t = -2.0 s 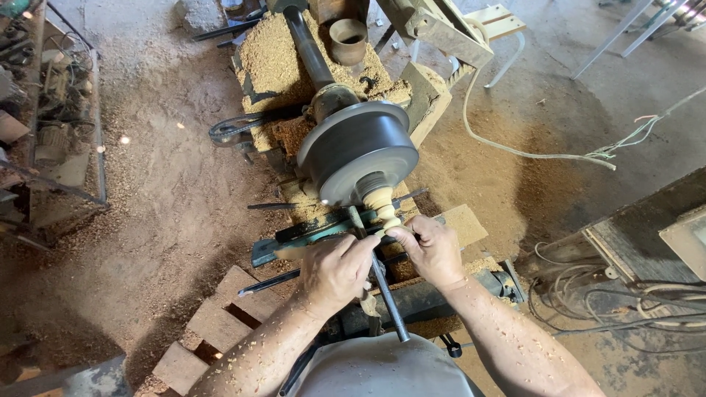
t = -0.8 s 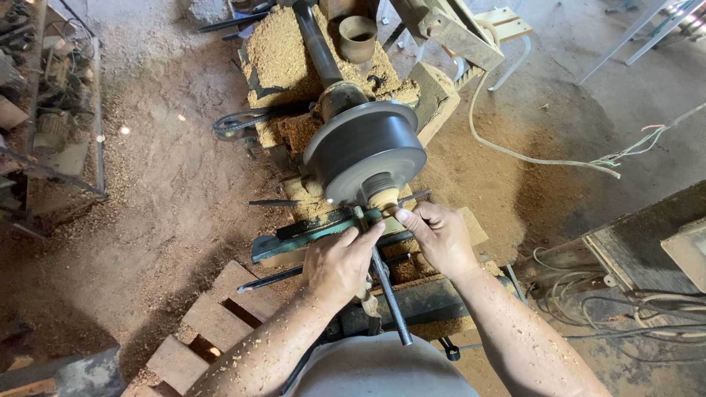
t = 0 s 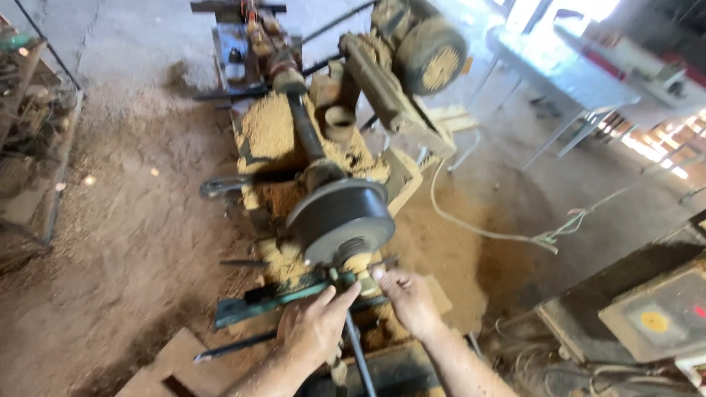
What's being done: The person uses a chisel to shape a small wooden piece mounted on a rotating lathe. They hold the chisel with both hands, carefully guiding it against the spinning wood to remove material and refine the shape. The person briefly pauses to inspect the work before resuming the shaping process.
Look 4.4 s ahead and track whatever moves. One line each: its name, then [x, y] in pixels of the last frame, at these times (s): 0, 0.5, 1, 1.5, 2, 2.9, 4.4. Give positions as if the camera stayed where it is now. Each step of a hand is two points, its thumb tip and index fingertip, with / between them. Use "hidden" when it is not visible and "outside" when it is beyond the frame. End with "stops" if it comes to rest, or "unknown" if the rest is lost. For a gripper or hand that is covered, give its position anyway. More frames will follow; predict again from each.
left hand: [338, 309]/[357, 285] [345, 311]/[357, 287] [357, 308]/[358, 286] [354, 309]/[355, 289] [353, 309]/[361, 290] [353, 307]/[362, 292] [347, 298]/[361, 280]
right hand: [374, 272]/[370, 293] [371, 273]/[397, 298] [374, 278]/[377, 305] [374, 277]/[395, 303] [377, 281]/[396, 307] [375, 288]/[393, 305] [377, 285]/[376, 282]

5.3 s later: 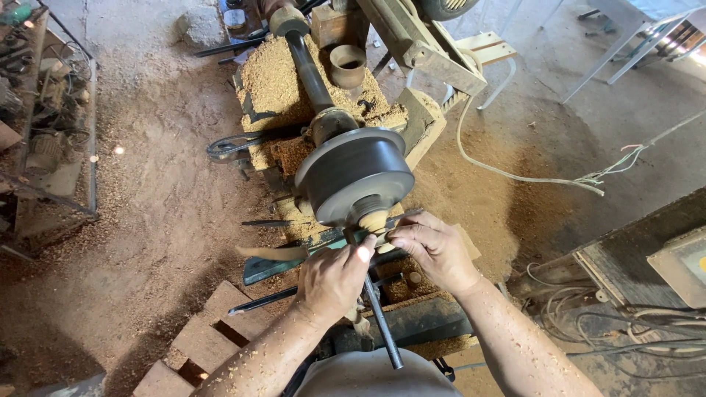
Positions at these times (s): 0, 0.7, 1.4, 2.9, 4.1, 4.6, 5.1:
right hand: [395, 240]/[392, 238] [409, 234]/[399, 226] [407, 238]/[394, 232] [408, 239]/[393, 236] [392, 240]/[383, 236] stops

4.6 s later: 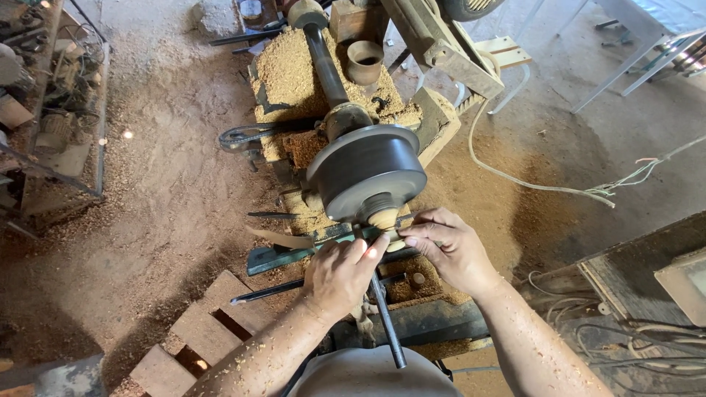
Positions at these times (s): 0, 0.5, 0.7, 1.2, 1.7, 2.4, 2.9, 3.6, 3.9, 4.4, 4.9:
long gray-green sandpaper strip: [393, 235] [392, 232] [392, 232] [392, 234] [394, 237] [387, 237] [388, 238] [392, 248] [400, 254] [390, 244] [391, 246]
left hand: [370, 252]/[388, 237] [366, 250]/[380, 235] [369, 251]/[382, 236] [372, 250]/[384, 234] [374, 252]/[389, 233] [372, 253]/[388, 240] [369, 251]/[382, 244] [376, 258]/[392, 249] [378, 263]/[397, 257] [369, 257]/[391, 244] [374, 261]/[386, 246]
right hand: [409, 240]/[403, 234] [405, 238]/[400, 230] [404, 238]/[400, 230] [407, 238]/[400, 231] [408, 241]/[402, 234] [404, 238]/[395, 234] [402, 237]/[398, 239] [410, 253]/[403, 249] [415, 256]/[409, 253] [384, 226]/[401, 253] [397, 239]/[415, 256]

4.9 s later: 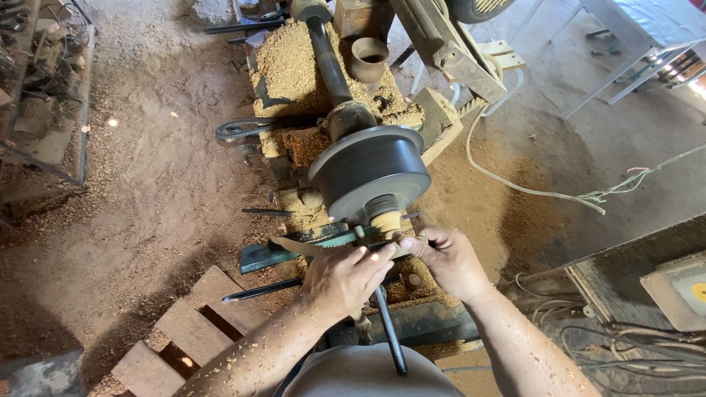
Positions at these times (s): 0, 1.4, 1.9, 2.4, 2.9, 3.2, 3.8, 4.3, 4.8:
left hand: [378, 265]/[391, 250] [383, 267]/[391, 258] [382, 259]/[392, 259] [377, 252]/[385, 253] [371, 249]/[378, 246] [369, 251]/[385, 243] [376, 257]/[396, 238] [374, 262]/[391, 241] [366, 258]/[385, 234]
right hand: [402, 242]/[420, 260] [402, 256]/[419, 264] [401, 254]/[420, 262] [403, 247]/[420, 265] [395, 234]/[414, 258] [391, 236]/[411, 259] [390, 237]/[409, 259] [394, 231]/[411, 257] [404, 227]/[411, 252]

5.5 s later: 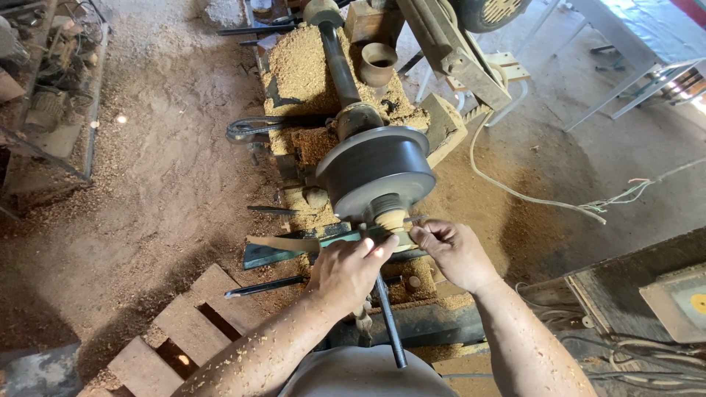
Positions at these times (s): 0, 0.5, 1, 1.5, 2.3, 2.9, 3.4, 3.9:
long gray-green sandpaper strip: [403, 238] [405, 242] [404, 266] [394, 261] [388, 258] [387, 257] [386, 260] [352, 307]
left hand: [377, 257]/[397, 237] [381, 252]/[400, 234] [376, 273]/[387, 255] [370, 284]/[375, 261] [358, 275]/[373, 263] [359, 271]/[374, 259] [357, 275]/[374, 260] [287, 284]/[290, 271]
right hand: [411, 232]/[421, 254] [411, 232]/[427, 251] [423, 262]/[444, 282] [408, 250]/[413, 257] [403, 255]/[431, 262] [402, 256]/[423, 264] [403, 259]/[416, 273] [439, 336]/[443, 345]

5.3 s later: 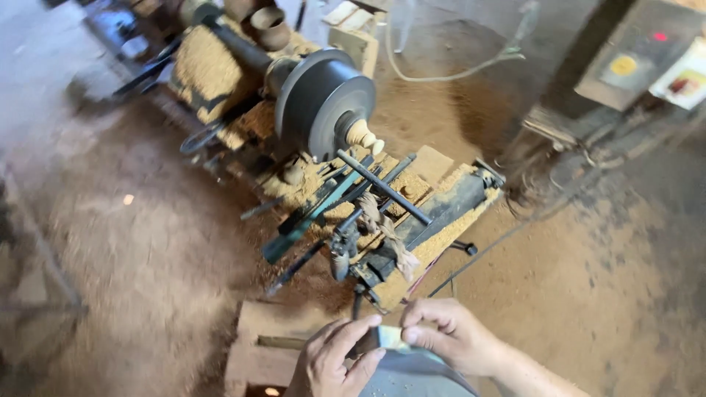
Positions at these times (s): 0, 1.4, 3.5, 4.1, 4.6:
long gray-green sandpaper strip: [388, 337] [349, 220] [374, 231] stops
reddish-brown sandpaper strip: hidden hidden [241, 182] [334, 249] [463, 343]
left hand: [380, 346]/[376, 318] [311, 239]/[322, 214] [234, 199]/[237, 203] unknown
right hand: [404, 336]/[407, 342] [360, 226]/[366, 222] unknown

